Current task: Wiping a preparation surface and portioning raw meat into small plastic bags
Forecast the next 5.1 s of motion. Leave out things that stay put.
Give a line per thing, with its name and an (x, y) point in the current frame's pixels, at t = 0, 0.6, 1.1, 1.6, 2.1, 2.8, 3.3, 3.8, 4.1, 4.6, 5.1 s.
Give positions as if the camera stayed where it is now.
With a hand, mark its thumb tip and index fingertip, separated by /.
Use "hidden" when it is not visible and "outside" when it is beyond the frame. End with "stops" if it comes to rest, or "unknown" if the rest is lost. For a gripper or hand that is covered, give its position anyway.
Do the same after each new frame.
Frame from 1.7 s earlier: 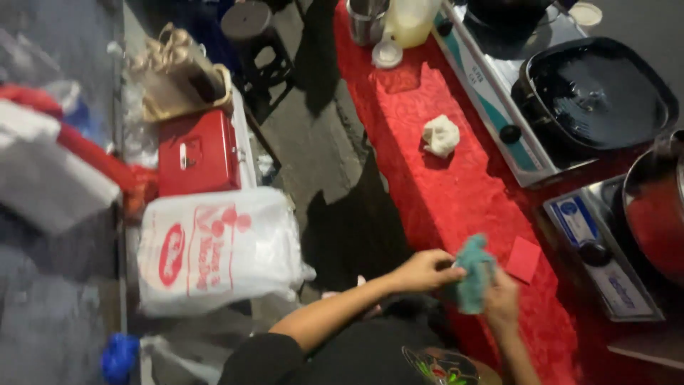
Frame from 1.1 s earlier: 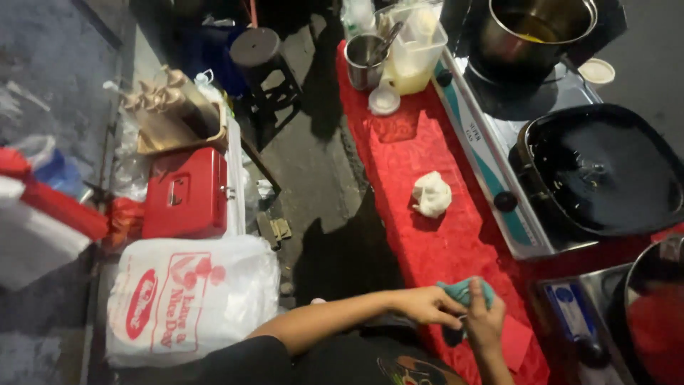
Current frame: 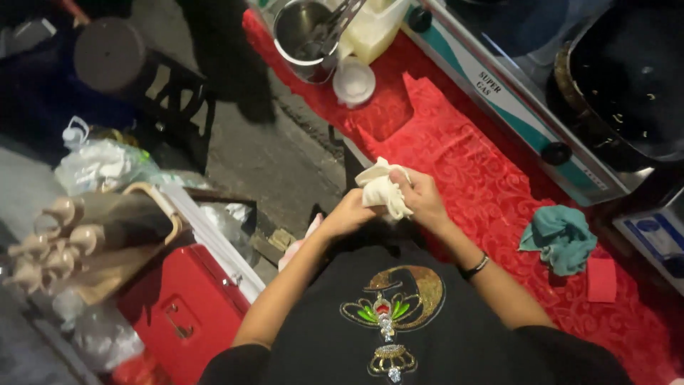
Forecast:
white cloth: (385, 189) (463, 134) (322, 186) (383, 167) (360, 179) (351, 164) (450, 135) (447, 146) (466, 145) stops
left hand: (392, 210)/(396, 194) (339, 198)/(334, 186) (313, 201)/(303, 184) (309, 177)/(308, 174) (338, 191)/(325, 150) (331, 175)/(313, 169) (323, 183)/(316, 178) (325, 184)/(322, 182) (311, 182)/(312, 185) (285, 178)/(286, 181) (232, 169)/(238, 165)
right hand: (393, 172)/(388, 187) (457, 144)/(479, 121) (305, 175)/(300, 159) (361, 141)/(354, 152) (343, 155)/(340, 154) (332, 162)/(333, 140) (441, 119)/(452, 122) (401, 140)/(421, 117) (375, 139)/(384, 132) (288, 185)/(299, 182) (213, 161)/(228, 158)

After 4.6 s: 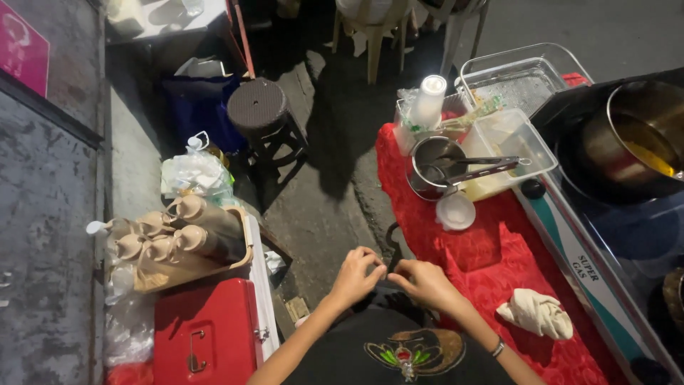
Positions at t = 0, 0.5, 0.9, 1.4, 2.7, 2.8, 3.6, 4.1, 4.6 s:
left hand: (384, 267)/(380, 269) (333, 235)/(339, 234) (321, 136)/(320, 139) (313, 74)/(314, 77) outside outside outside outside outside
right hand: (389, 276)/(395, 277) (333, 225)/(342, 228) (338, 130)/(340, 134) (337, 64)/(337, 71) outside outside (329, 25)/(335, 31) outside/(317, 5) (346, 25)/(349, 34)

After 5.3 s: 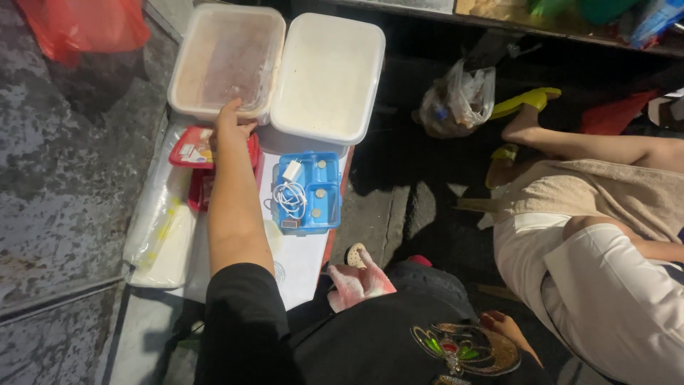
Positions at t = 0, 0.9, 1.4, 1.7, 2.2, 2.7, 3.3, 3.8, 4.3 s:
white plastic tub of raw meat: (227, 64) (229, 72) (247, 81) (251, 90) (215, 61) (322, 113) (386, 171) (400, 185) (361, 139)
clear plastic tub lid: (227, 61) (229, 69) (247, 79) (251, 87) (216, 60) (322, 111) (386, 169) (400, 184) (360, 137)
red printed container lid: (205, 149) (221, 154) (210, 157) hidden hidden hidden (237, 122) stops
left hand: (239, 98)/(224, 127) (244, 111)/(239, 122) (238, 111)/(227, 122) (228, 111)/(232, 105) (230, 131)/(217, 128) (299, 178)/(283, 172) (341, 217)/(320, 204) (340, 216)/(325, 206) (311, 197)/(318, 195)
right hand: (481, 313)/(477, 319) (485, 313)/(483, 314) (475, 315)/(473, 315) (474, 316)/(470, 317) (461, 297)/(460, 304) (487, 200)/(473, 195) (467, 171)/(463, 138) (482, 192)/(479, 157) (492, 138)/(443, 117)

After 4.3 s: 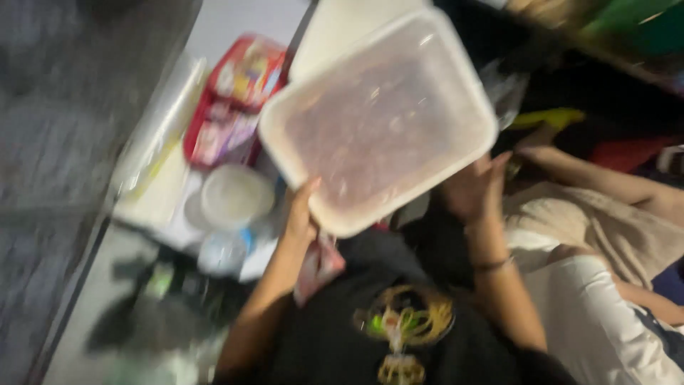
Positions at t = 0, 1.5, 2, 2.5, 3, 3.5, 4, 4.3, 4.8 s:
white plastic tub of raw meat: (377, 123) (561, 354) outside outside outside outside outside outside outside
clear plastic tub lid: (377, 121) outside outside outside outside outside outside outside outside
left hand: (313, 171)/(320, 170) (452, 313)/(463, 329) outside outside outside outside outside outside outside
right hand: (512, 155)/(467, 120) outside outside unknown

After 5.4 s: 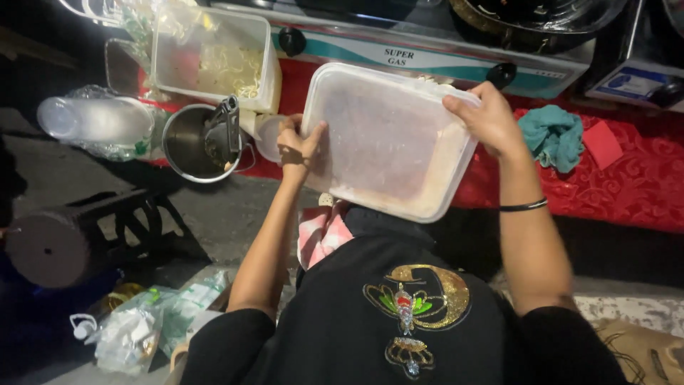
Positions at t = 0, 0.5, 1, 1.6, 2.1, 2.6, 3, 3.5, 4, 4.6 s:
clear plastic tub lid: (389, 140) (485, 106) (579, 152) (545, 146) (562, 163) stops
left hand: (322, 125)/(303, 119) (259, 145)/(283, 137) (286, 170)/(288, 170) (335, 223)/(322, 226) (279, 333)/(286, 339) (294, 359)/(272, 358) outside outside outside outside
right hand: (442, 103)/(465, 104) (586, 139)/(612, 114) (601, 240)/(615, 236) (581, 210)/(582, 205) (411, 229)/(422, 221) outside (312, 312)/(291, 322) (324, 375)/(324, 363) (320, 347)/(321, 339) (325, 365)/(332, 353)

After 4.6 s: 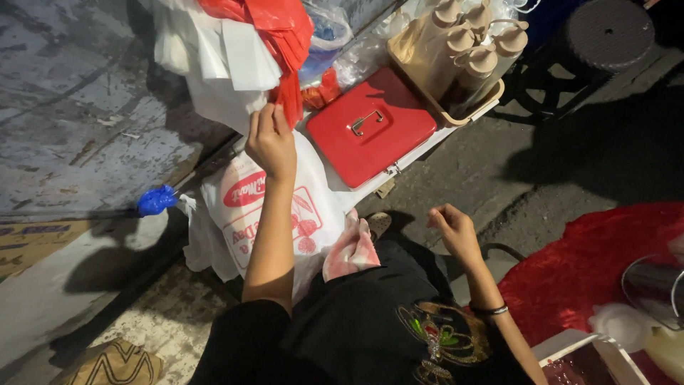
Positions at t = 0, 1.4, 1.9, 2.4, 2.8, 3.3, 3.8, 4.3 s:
red plastic bag: (286, 91) (402, 197) (505, 323) outside outside outside outside outside
left hand: (278, 105)/(275, 107) (405, 228)/(403, 234) (518, 295)/(527, 302) outside outside outside outside outside
right hand: (432, 211)/(429, 219) (449, 222)/(448, 211) (545, 345)/(534, 343) outside outside outside outside outside

